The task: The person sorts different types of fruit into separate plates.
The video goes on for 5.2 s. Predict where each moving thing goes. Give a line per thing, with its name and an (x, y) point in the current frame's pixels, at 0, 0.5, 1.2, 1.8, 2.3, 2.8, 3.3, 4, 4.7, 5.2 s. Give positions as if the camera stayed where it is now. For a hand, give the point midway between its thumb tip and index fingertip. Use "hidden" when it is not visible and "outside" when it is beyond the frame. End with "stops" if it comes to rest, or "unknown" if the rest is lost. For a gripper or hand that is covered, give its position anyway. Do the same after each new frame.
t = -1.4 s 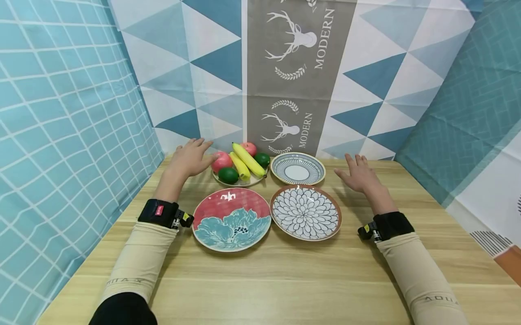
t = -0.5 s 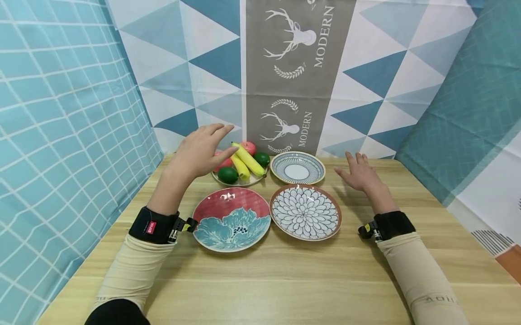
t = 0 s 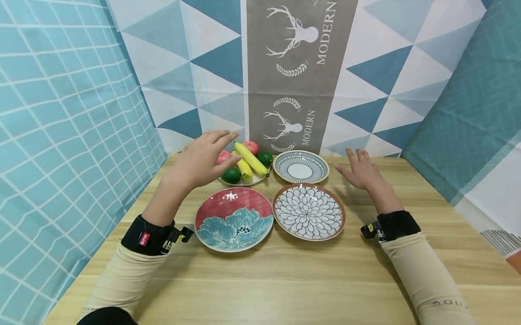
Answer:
left hand: (234, 147) (234, 173) (220, 186) (217, 197) stops

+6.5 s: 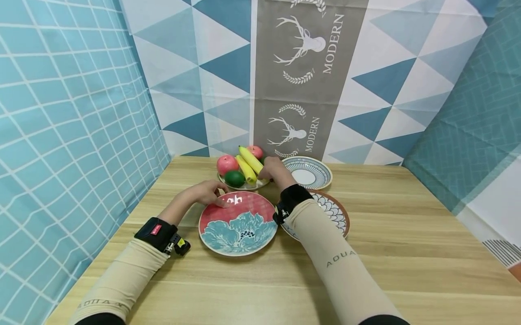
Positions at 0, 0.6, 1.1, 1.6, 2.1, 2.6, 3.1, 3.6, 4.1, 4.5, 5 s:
large yellow banana: (254, 162) (254, 162) (254, 162) (253, 162) (251, 156) (246, 156) (241, 165) (237, 190) (237, 214) (238, 223) (238, 227)
right hand: (259, 176) (259, 175) (260, 175) (260, 175) (259, 172) (256, 173) (253, 181) (251, 205) (254, 225) (253, 231) (255, 233)

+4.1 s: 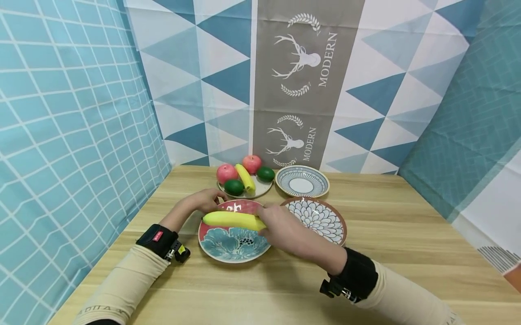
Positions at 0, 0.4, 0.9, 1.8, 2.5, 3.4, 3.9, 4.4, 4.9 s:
large yellow banana: (237, 219) (237, 229) (238, 233) stops
right hand: (253, 230) (252, 236) (254, 238) (253, 236) (248, 240) (244, 190) (244, 177) (245, 174) (245, 172)

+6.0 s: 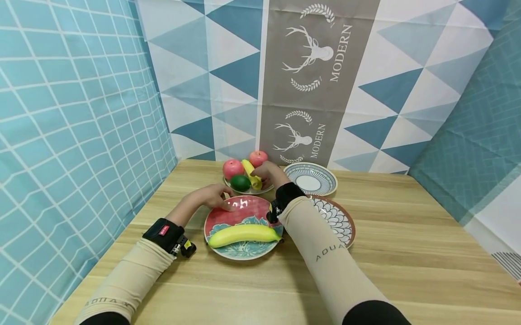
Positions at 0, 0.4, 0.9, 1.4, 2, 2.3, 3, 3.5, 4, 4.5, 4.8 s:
small yellow banana: (252, 173) (252, 173) (254, 172) (255, 167) (255, 167) (255, 170) (244, 184) (244, 198) (244, 212) (244, 217) (244, 217)
right hand: (250, 175) (248, 178) (252, 175) (254, 175) (253, 172) (254, 173) (249, 189) (251, 202) (249, 213) (247, 219) (246, 218)

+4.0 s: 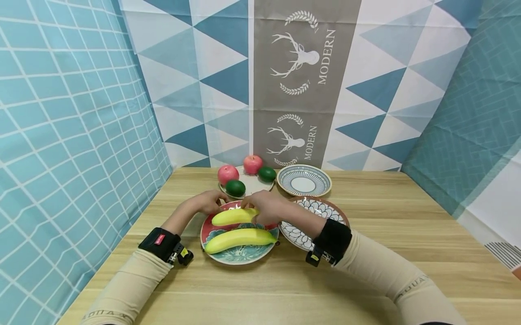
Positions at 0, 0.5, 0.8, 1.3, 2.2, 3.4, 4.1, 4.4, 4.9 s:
right hand: (242, 217) (241, 222) (240, 222) (241, 221) (258, 194) (312, 181) (325, 198) (323, 202) (324, 206)

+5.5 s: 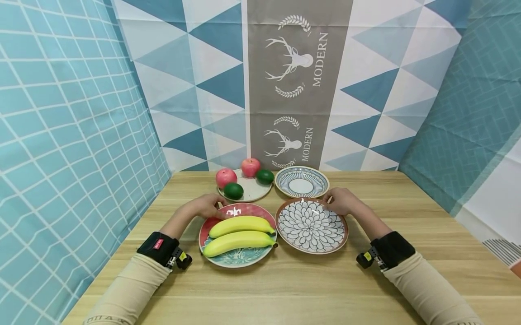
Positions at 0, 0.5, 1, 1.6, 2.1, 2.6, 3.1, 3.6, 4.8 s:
left hand: (222, 216) (220, 212) (225, 186) (247, 169) (257, 161) (261, 157) (264, 164) (268, 173) (266, 177)

